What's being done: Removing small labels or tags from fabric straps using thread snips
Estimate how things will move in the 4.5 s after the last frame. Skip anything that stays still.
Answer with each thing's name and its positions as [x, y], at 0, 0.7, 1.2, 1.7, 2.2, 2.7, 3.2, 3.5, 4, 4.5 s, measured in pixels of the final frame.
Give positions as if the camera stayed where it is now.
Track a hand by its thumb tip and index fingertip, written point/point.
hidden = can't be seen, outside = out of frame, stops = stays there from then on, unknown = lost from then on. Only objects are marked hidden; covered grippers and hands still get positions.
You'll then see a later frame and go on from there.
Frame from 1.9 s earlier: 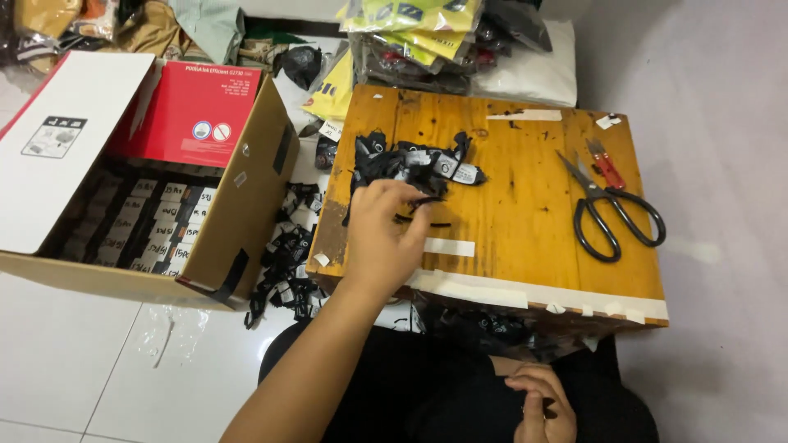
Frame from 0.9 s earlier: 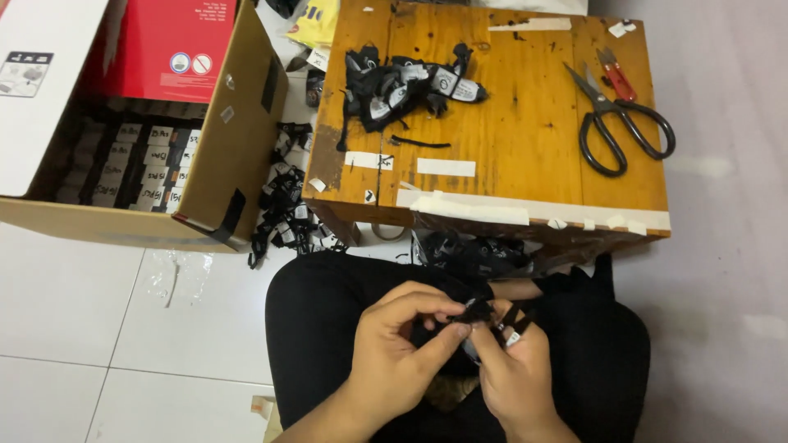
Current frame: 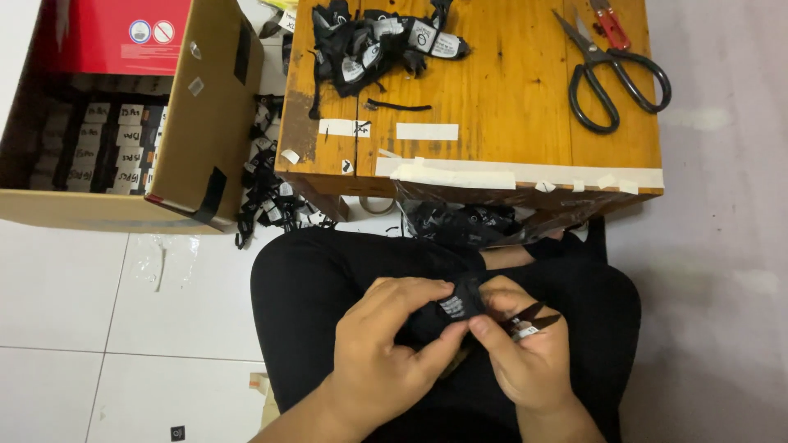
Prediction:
black fabric strap with printed labels: [456, 305] [471, 297] [458, 299] [452, 315] [446, 312] [442, 325] [439, 327] stops
black thread snips with white tape: [529, 324] [523, 282] [516, 279] [537, 301] [494, 322] [485, 347] [475, 351] [473, 349] [469, 349] [465, 350]
left hand: [461, 328]/[445, 289] [462, 328]/[455, 295] [464, 324]/[462, 300] [452, 315]/[460, 307] [446, 325]/[451, 327] [439, 339]/[436, 349] [434, 339]/[427, 357] [434, 339]/[430, 354] [432, 339]/[431, 352] [429, 343]/[426, 357]
right hand: [474, 325]/[470, 310] [492, 296]/[479, 287] [486, 288]/[472, 286] [496, 304]/[490, 280] [505, 315]/[467, 304] [490, 328]/[459, 350] [479, 339]/[459, 368] [477, 337]/[460, 371] [474, 338]/[455, 370] [470, 340]/[454, 372]

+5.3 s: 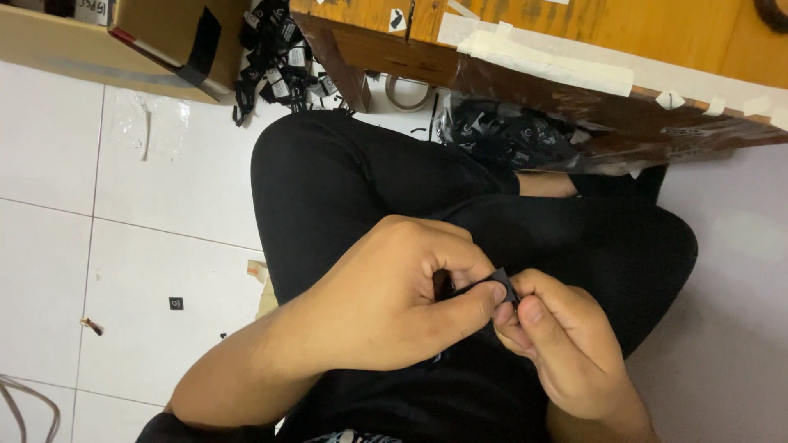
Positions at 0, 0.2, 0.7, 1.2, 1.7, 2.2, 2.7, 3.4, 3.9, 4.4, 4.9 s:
black thread snips with white tape: [517, 303] [515, 301] [515, 300] [514, 301] [513, 301] [513, 298] [511, 294] [508, 289] [503, 294] [500, 293] [535, 278]
right hand: [527, 299]/[493, 321] [525, 299]/[494, 320] [523, 300]/[493, 320] [524, 299]/[488, 315] [523, 300]/[489, 315] [522, 300]/[491, 314] [518, 301]/[489, 313] [524, 295]/[490, 309] [515, 299]/[482, 310] [509, 297]/[480, 313] [540, 293]/[508, 295]

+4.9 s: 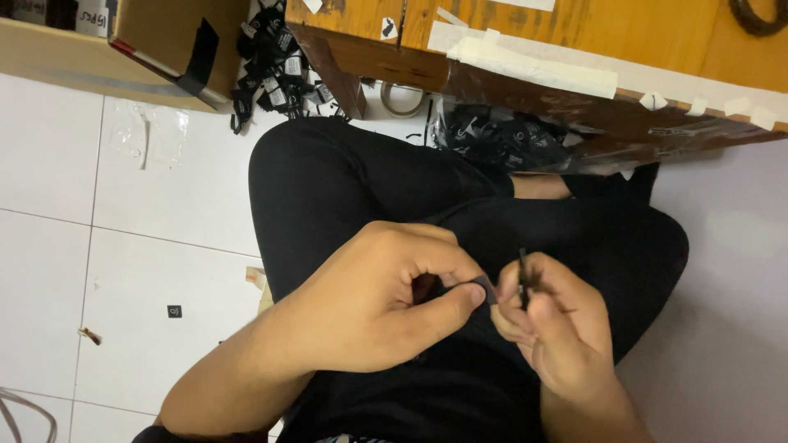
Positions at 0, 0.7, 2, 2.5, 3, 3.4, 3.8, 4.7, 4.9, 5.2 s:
black fabric strap with printed labels: [483, 289] [486, 251] [513, 252] [510, 266] [526, 262] [515, 268] [515, 252] [499, 264] [496, 277] [480, 286]
black thread snips with white tape: [524, 279] [541, 316] [569, 267] [578, 252] [599, 283] [590, 302] [589, 280] [569, 252] [570, 270] [544, 286]
left hand: [472, 301]/[475, 309] [455, 274]/[480, 261] [493, 271]/[492, 261] [491, 274]/[496, 263] [515, 314]/[503, 282] [527, 295]/[517, 259] [512, 272]/[508, 260] [506, 271]/[514, 258] [500, 279]/[515, 267] [490, 288]/[513, 274]
right hand: [530, 294]/[500, 297] [475, 308]/[486, 298] [509, 271]/[517, 275] [549, 262]/[533, 273] [553, 271]/[543, 284] [538, 288]/[532, 305] [546, 274]/[530, 282] [534, 261]/[522, 271] [579, 272]/[527, 241] [568, 291]/[511, 273]

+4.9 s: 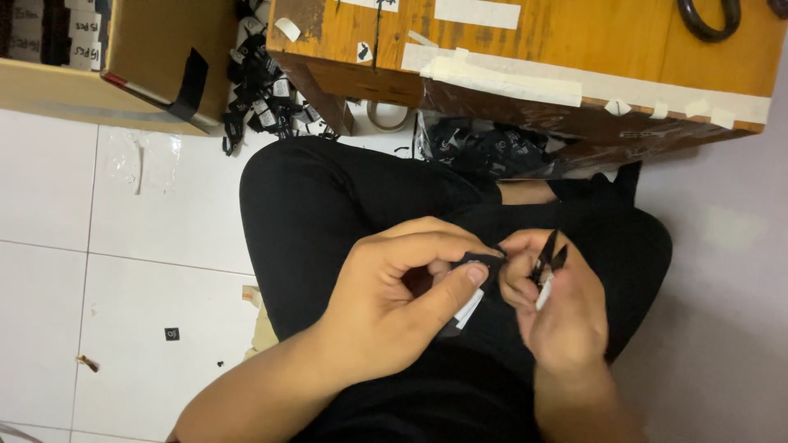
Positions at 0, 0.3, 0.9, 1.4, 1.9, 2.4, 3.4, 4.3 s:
black fabric strap with printed labels: [474, 277] [459, 285] [448, 280] [448, 277] [448, 278] [453, 278] [458, 290] [458, 291]
black thread snips with white tape: [548, 268] [523, 284] [496, 282] [493, 280] [492, 278] [497, 274] [483, 287] [480, 286]
left hand: [477, 278]/[491, 267] [469, 287]/[490, 273] [464, 288]/[471, 296] [464, 285]/[470, 295] [464, 287]/[470, 292] [459, 283]/[466, 305] [459, 298]/[463, 312] [457, 302]/[458, 319]
right hand: [556, 270]/[508, 244] [545, 287]/[494, 274] [509, 288]/[479, 296] [506, 284]/[476, 289] [503, 281]/[475, 294] [512, 279]/[498, 234] [489, 295]/[483, 280] [490, 291]/[475, 284]

